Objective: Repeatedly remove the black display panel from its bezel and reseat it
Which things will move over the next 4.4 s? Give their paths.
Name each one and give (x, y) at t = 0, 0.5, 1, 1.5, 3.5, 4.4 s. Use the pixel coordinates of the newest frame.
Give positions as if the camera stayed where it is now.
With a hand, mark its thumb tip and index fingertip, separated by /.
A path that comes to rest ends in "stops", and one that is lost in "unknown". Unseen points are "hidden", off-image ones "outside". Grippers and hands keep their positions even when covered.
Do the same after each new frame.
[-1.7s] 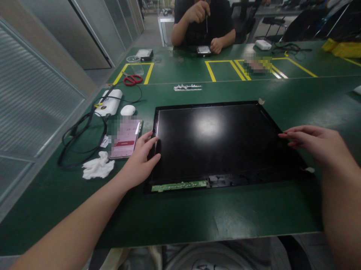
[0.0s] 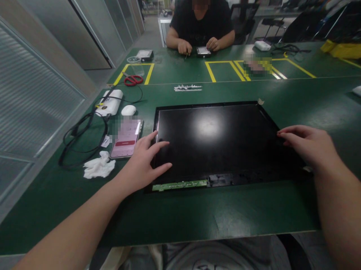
left hand: (169, 164)/(169, 146) (164, 174)/(174, 171) (155, 175)/(169, 173) (155, 173)/(169, 171) (155, 147)/(157, 132) (162, 149)/(149, 133)

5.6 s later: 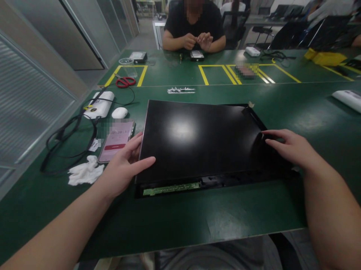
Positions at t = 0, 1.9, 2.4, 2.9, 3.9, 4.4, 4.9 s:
black display panel: (205, 140) hidden (317, 111) (307, 112) (291, 109) stops
left hand: (160, 159)/(156, 136) (163, 173)/(172, 167) (163, 171)/(173, 170) (162, 171)/(173, 172) (163, 172)/(174, 176) (168, 195)/(178, 185) (168, 192)/(179, 185)

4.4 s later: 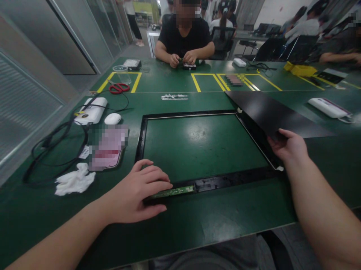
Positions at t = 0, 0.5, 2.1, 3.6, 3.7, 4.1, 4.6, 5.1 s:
black display panel: (272, 114) (273, 114) (271, 114) (213, 130) (208, 131) (199, 137) (189, 145) (191, 148)
left hand: (163, 200)/(172, 189) (163, 197)/(173, 189) (161, 196)/(180, 193) (116, 143)/(124, 129) (110, 142)/(120, 129) (105, 141)/(112, 121) (103, 149)/(112, 122) (118, 149)/(124, 127)
right hand: (277, 133)/(280, 127) (276, 132)/(276, 127) (274, 131)/(271, 127) (287, 142)/(290, 131) unknown

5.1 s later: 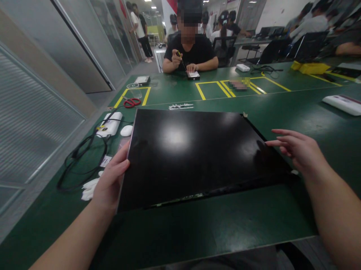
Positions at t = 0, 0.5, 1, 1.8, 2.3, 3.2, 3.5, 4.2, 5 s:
black display panel: (199, 155) (205, 155) (206, 155) (208, 153) (208, 153) stops
left hand: (134, 159)/(139, 139) (140, 160)/(140, 147) (142, 159)/(138, 149) (152, 159)/(147, 149) (153, 159)/(149, 148) (155, 158)/(150, 146) (154, 159)/(150, 146) (155, 159)/(151, 146) (157, 160)/(152, 147)
right hand: (276, 140)/(272, 133) (274, 140)/(270, 134) (275, 140)/(271, 134) (276, 140)/(272, 135) (275, 140)/(270, 136) (272, 142)/(268, 137) stops

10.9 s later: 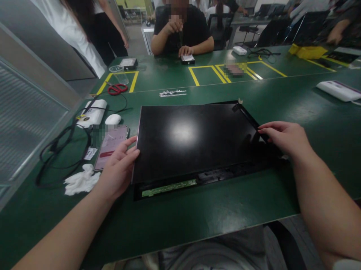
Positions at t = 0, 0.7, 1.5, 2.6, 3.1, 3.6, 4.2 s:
black display panel: (199, 140) (200, 140) (207, 141) stops
left hand: (148, 153)/(139, 139) (141, 152)/(140, 141) (153, 160)/(149, 148) (155, 162)/(151, 147) (156, 162)/(152, 146) (155, 163)/(151, 146) (155, 162)/(149, 145)

